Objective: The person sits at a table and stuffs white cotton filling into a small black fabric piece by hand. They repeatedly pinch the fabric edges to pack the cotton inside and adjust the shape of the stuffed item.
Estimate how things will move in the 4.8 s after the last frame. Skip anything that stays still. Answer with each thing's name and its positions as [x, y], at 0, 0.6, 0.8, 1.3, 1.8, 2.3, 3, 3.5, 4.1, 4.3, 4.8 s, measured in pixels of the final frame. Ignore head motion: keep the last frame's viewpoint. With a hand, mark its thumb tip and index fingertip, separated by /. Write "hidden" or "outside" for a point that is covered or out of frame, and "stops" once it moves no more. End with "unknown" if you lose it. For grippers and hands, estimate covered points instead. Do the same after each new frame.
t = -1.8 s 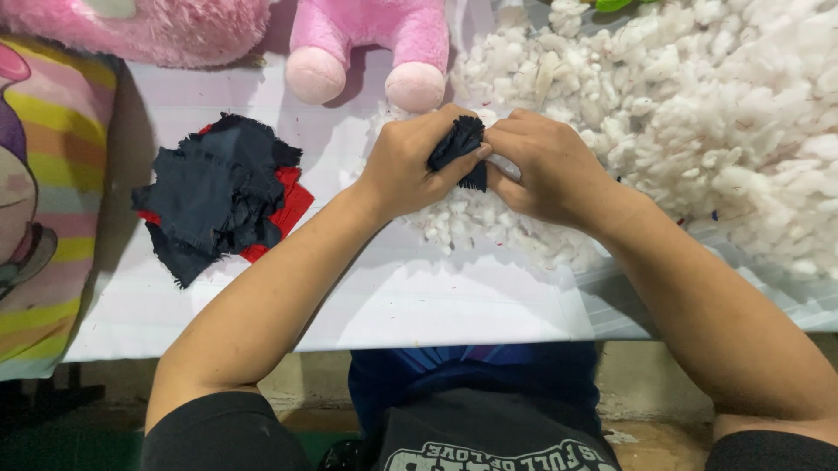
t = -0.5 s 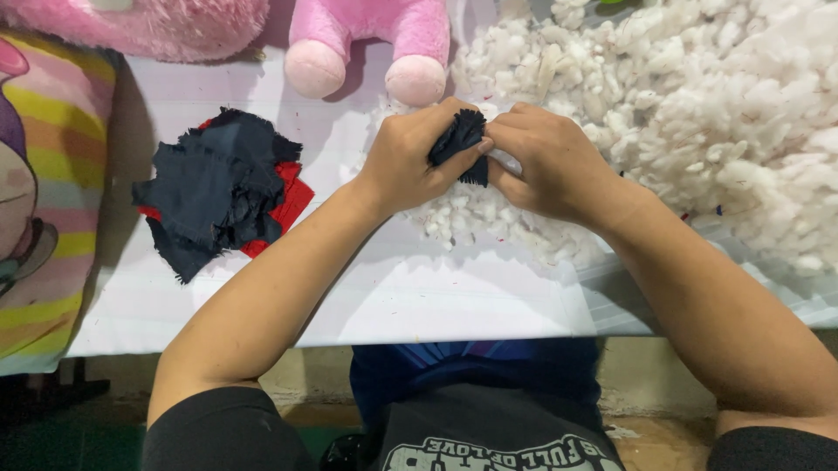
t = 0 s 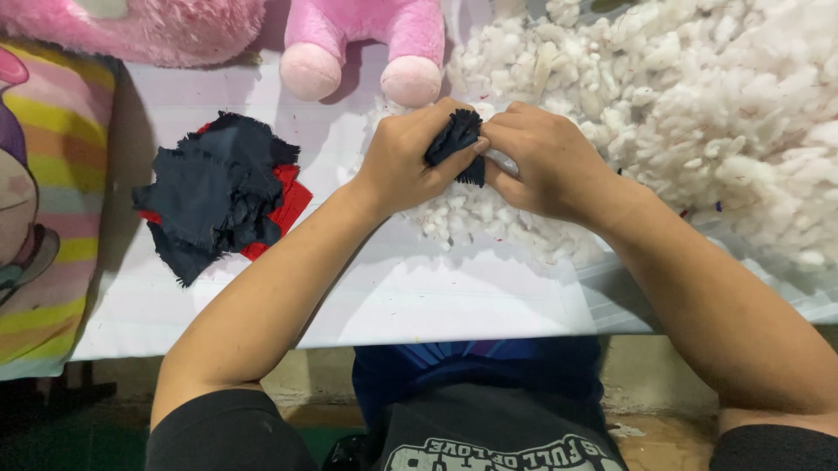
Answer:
small frayed black fabric piece: [457, 144] [457, 144] [458, 144] [458, 142] [458, 141] [449, 136] [473, 148] [464, 134] [464, 119] [461, 109] [457, 112]
left hand: [484, 141]/[474, 128] [483, 141]/[474, 130] [483, 142]/[473, 129] [484, 141]/[471, 130] [484, 139]/[472, 129] [464, 110]/[454, 134] [472, 146]/[471, 133] [460, 146]/[468, 115] [468, 125]/[468, 76] [459, 116]/[470, 86] [461, 113]/[473, 87]
right hand: [479, 161]/[494, 163] [481, 161]/[492, 163] [481, 161]/[492, 162] [481, 163]/[491, 161] [482, 160]/[488, 157] [489, 145]/[480, 136] [487, 119]/[502, 115] [541, 104]/[503, 120] [494, 104]/[495, 94] [500, 94]/[519, 64] [495, 103]/[508, 86]

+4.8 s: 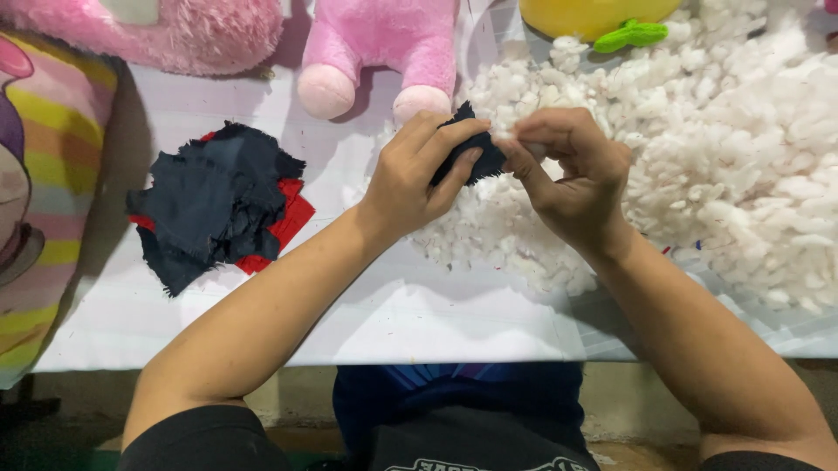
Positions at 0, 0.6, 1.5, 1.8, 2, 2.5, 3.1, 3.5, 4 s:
small frayed black fabric piece: [469, 144] [465, 155] [465, 150] [465, 152] [458, 148] [458, 151] [459, 155] [460, 161] [460, 164]
left hand: [473, 145]/[486, 123] [480, 170]/[493, 140] [437, 129]/[466, 136] [439, 134]/[465, 139] [464, 146]/[472, 134] [466, 145]/[473, 139] [472, 150]/[480, 146] [471, 153]/[480, 152] [465, 157]/[472, 156]
right hand: [505, 139]/[518, 125] [492, 158]/[485, 164] [503, 144]/[523, 150] [500, 139]/[510, 142] [484, 153]/[496, 142] [486, 150]/[486, 151] [485, 154]/[484, 156] [484, 157]/[483, 159] [481, 162]/[486, 167]

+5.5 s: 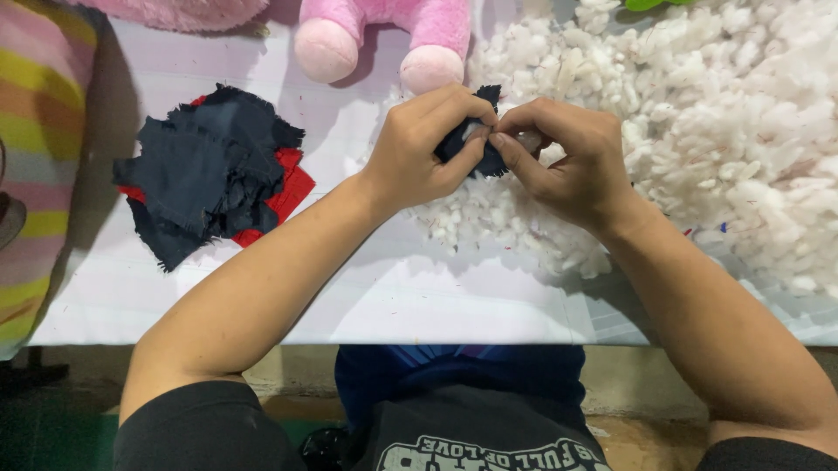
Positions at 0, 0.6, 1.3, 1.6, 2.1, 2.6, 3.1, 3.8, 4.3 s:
left hand: [478, 125]/[487, 127] [479, 125]/[486, 127] [479, 125]/[486, 127] [480, 126]/[486, 128] [478, 126]/[487, 127] [476, 131]/[482, 128] [482, 122]/[491, 125] [489, 125]/[500, 121] [504, 131]/[501, 127]
right hand: [495, 132]/[502, 140] [495, 133]/[500, 141] [497, 132]/[503, 140] [496, 132]/[503, 140] [494, 134]/[501, 138] [499, 130]/[505, 136] [511, 110]/[520, 115] [549, 99]/[536, 118] [553, 72]/[578, 57]

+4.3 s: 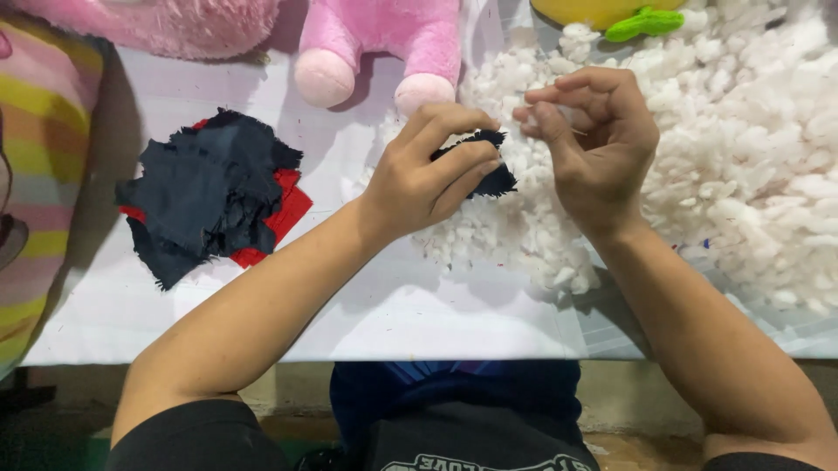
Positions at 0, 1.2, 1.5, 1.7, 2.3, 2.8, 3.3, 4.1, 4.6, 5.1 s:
small frayed black fabric piece: [477, 164] [629, 61] [624, 56] [598, 66] [589, 72] [555, 88] [537, 99] [537, 100] [656, 50] [748, 301]
left hand: [492, 156]/[489, 152] [475, 156]/[460, 161] [448, 108]/[465, 117] outside outside [447, 64]/[454, 52] [386, 107]/[392, 113] [399, 108]/[408, 111] [461, 148]/[473, 157] [748, 147]/[771, 158]
right hand: [536, 101]/[559, 88] [670, 88]/[663, 121] [669, 76]/[650, 100] [646, 87]/[637, 113] [635, 90]/[630, 123] [600, 97]/[606, 125] [580, 102]/[579, 117] [586, 97]/[571, 109] [737, 38]/[711, 101] [818, 308]/[809, 309]

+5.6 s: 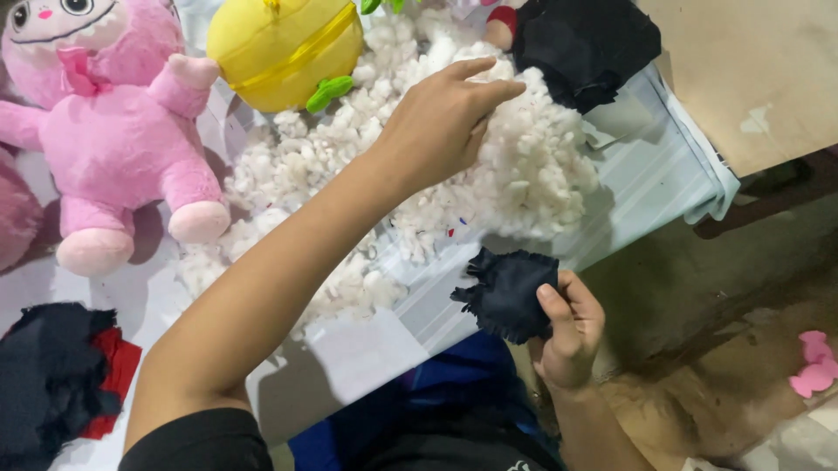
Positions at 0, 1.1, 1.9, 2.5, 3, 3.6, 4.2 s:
small frayed black fabric piece: [508, 294] [248, 243] [217, 242] [234, 240] [226, 238] stops
left hand: [471, 116]/[515, 90] [214, 281]/[236, 234] [208, 255]/[223, 241] [200, 254]/[224, 252] [236, 255]/[220, 247] [241, 253]/[222, 248] [236, 251]/[228, 246]
right hand: [544, 288]/[545, 312] [271, 219]/[279, 195] [251, 204]/[208, 199] [293, 207]/[274, 224] [262, 223]/[271, 216] [282, 227]/[264, 242] [252, 234]/[252, 240]

